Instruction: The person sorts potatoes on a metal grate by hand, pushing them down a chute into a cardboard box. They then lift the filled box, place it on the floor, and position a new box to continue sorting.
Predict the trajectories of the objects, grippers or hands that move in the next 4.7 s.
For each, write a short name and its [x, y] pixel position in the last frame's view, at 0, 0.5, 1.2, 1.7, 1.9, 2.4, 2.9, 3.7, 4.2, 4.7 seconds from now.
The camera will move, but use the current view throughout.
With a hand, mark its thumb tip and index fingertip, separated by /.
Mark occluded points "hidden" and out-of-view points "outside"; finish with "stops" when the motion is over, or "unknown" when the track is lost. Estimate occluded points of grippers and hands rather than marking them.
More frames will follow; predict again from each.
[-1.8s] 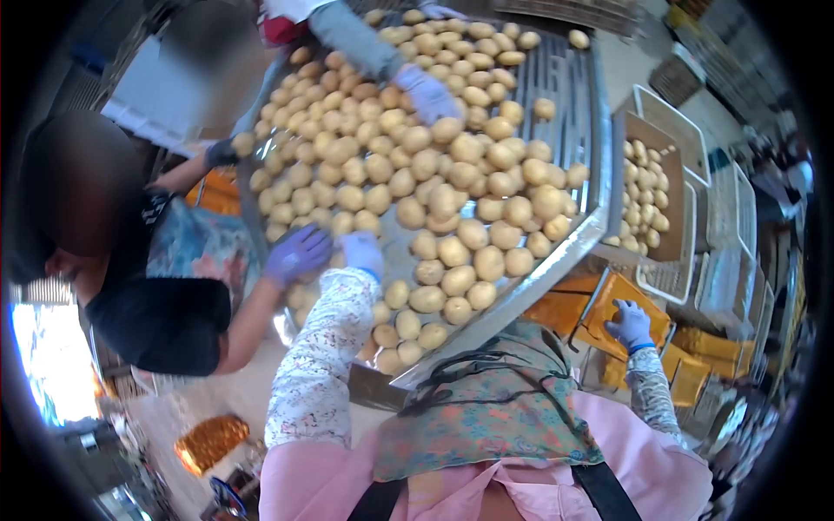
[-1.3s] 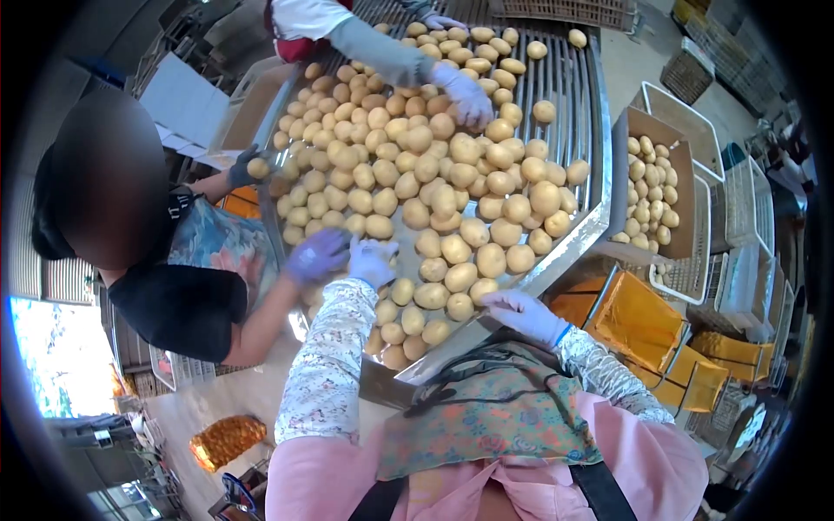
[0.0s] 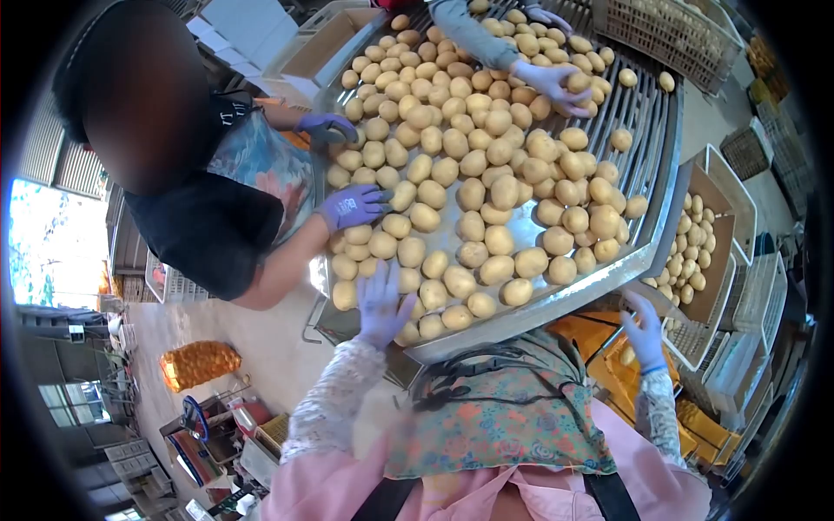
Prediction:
yellow potato: hidden hidden hidden hidden hidden hidden hidden [470, 206] [639, 349] hidden
left hand: [419, 302]/[411, 271] [415, 313]/[404, 284] [460, 294]/[442, 262] [464, 304]/[447, 275] [455, 320]/[447, 285] [459, 315]/[440, 279] [477, 235]/[467, 196] [485, 241]/[483, 196] [457, 323]/[463, 293] [460, 330]/[455, 297]
right hand: [623, 317]/[627, 296] [473, 321]/[467, 297] [495, 272]/[485, 248] [472, 235]/[466, 212] [515, 241]/[518, 210] [543, 285]/[539, 255] [487, 313]/[461, 293] [544, 285]/[535, 265] [658, 347]/[653, 337] [532, 293]/[527, 264]

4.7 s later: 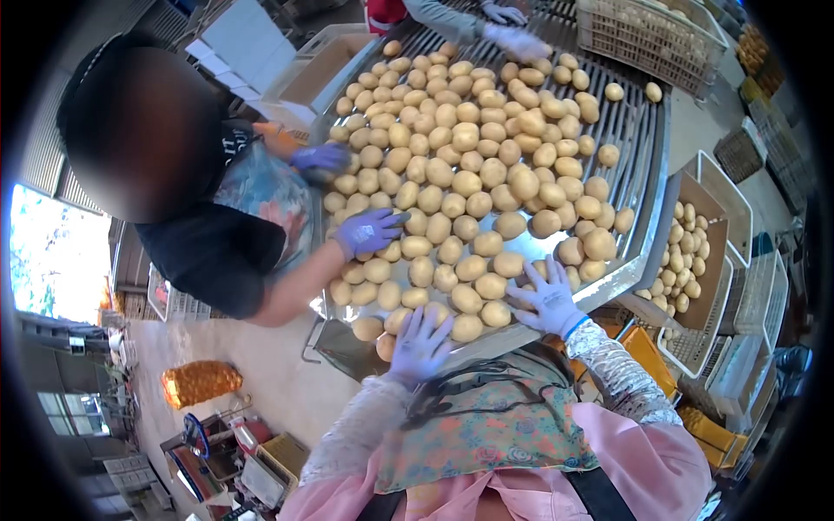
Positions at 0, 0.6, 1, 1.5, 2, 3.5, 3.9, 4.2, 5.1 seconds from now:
yellow potato: hidden hidden hidden hidden hidden [578, 214] [692, 237] hidden hidden
yellow potato: hidden hidden hidden hidden hidden hidden [602, 216] [602, 216] [584, 226]
left hand: [452, 348]/[446, 317] [433, 348]/[420, 317] [446, 309]/[429, 283] [420, 315]/[401, 287] [444, 329]/[432, 302] [489, 319]/[470, 286] [433, 320]/[410, 290] [490, 335]/[484, 302] [477, 348]/[473, 314]
right hand: [521, 311]/[515, 283] [516, 288]/[505, 273] [498, 288]/[495, 257] [521, 273]/[529, 241] [530, 213]/[533, 187] [580, 228]/[595, 198] [675, 236]/[694, 221] [556, 268]/[549, 246] [577, 241]/[584, 217]

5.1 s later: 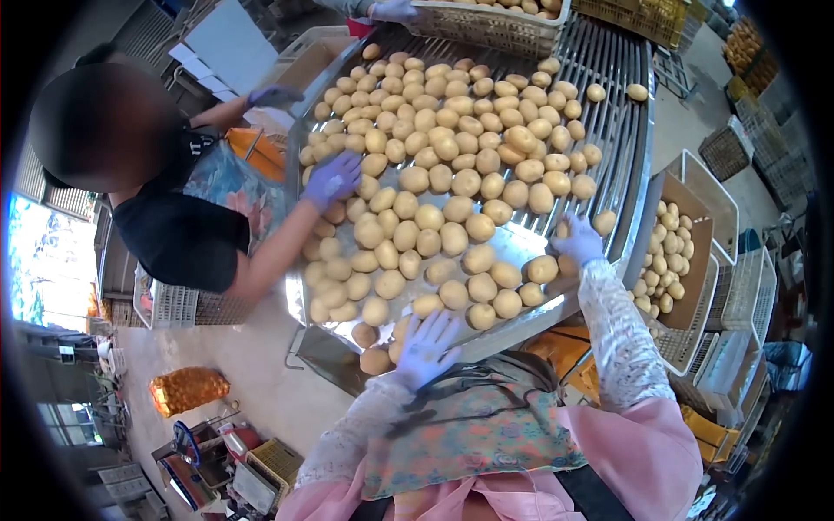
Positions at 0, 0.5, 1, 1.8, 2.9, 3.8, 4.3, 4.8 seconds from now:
left hand: [456, 353]/[451, 319] [436, 320]/[418, 289] [360, 290]/[347, 275] [409, 301]/[390, 274] [398, 277]/[377, 254] [400, 313]/[387, 285] [439, 347]/[433, 312] [450, 325]/[425, 294]
right hand: [556, 245]/[563, 220] [508, 290]/[495, 262] [412, 356]/[392, 343] [471, 311]/[450, 287] [475, 233]/[479, 195] [509, 236]/[518, 212] [502, 290]/[500, 256] [457, 197]/[445, 165]

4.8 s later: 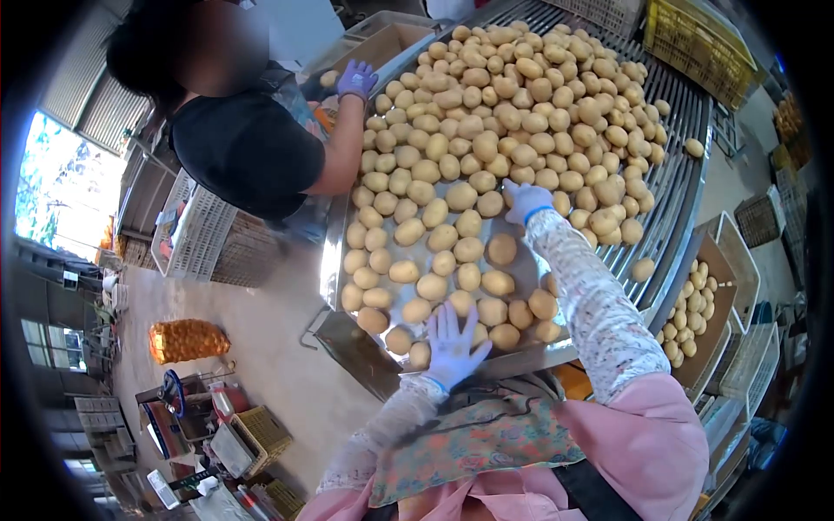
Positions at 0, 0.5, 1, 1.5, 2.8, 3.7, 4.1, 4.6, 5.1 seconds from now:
yellow potato: [511, 197] [653, 271] hidden hidden hidden hidden hidden hidden hidden
left hand: [481, 339]/[464, 305] [413, 301]/[393, 275] [430, 353]/[421, 318] [435, 347]/[424, 314] [433, 329]/[405, 302] [476, 301]/[457, 271] [410, 328]/[393, 299] [441, 305]/[424, 271] [454, 359]/[452, 327]
right hand: [513, 215]/[507, 181] [638, 268]/[658, 254] [490, 331]/[486, 294] [566, 257]/[572, 233] [545, 275]/[551, 265] [622, 306]/[639, 273] [497, 350]/[504, 298] [628, 257]/[648, 236] [552, 304]/[567, 273]

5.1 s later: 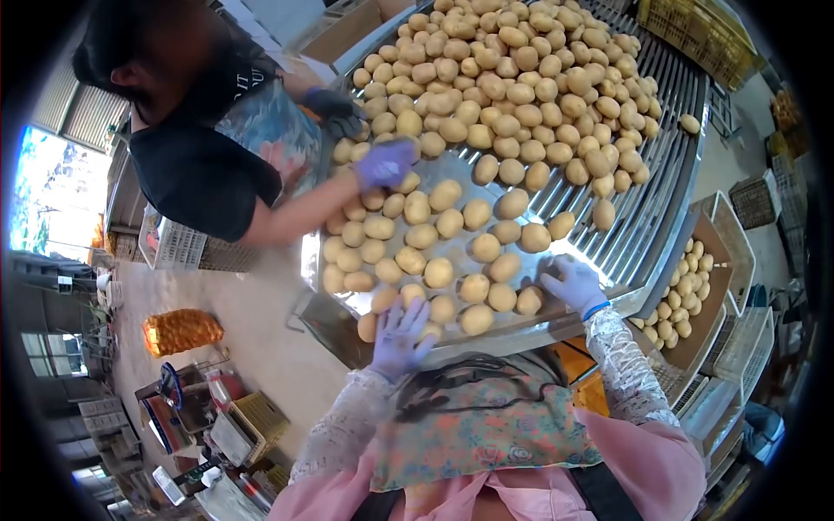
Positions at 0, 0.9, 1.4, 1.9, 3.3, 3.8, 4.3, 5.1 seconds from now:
yellow potato: hidden hidden hidden hidden [612, 190] [620, 258] hidden hidden
left hand: [439, 340]/[436, 306] [437, 284]/[416, 255] [417, 271]/[401, 243] [419, 234]/[385, 214] [454, 300]/[442, 265] [464, 300]/[458, 265] [524, 245]/[529, 214] [457, 318]/[456, 285]
right hand: [540, 281]/[555, 248] [622, 285]/[645, 261] [444, 337]/[428, 311] [617, 158]/[628, 149] [609, 195]/[614, 166] [609, 261]/[616, 251] [571, 347]/[566, 330] [537, 313]/[540, 278]

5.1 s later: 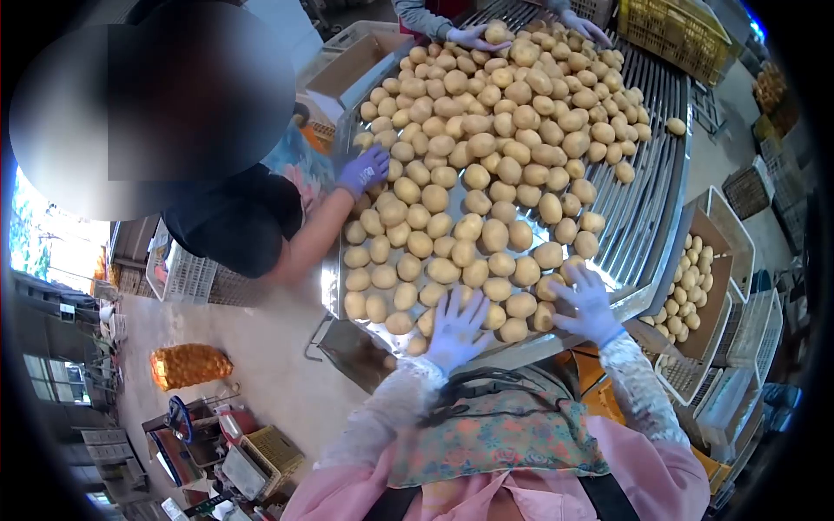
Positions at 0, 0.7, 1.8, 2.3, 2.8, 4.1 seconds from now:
left hand: [481, 332]/[478, 301] [461, 359]/[458, 328] [479, 337]/[460, 306] [478, 303]/[451, 273] [422, 321]/[409, 296] [425, 325]/[406, 296]
right hand: [555, 320]/[555, 285] [522, 336]/[513, 323] [517, 266]/[524, 242] [634, 291]/[648, 263] [468, 355]/[449, 328] [684, 276]/[678, 261]

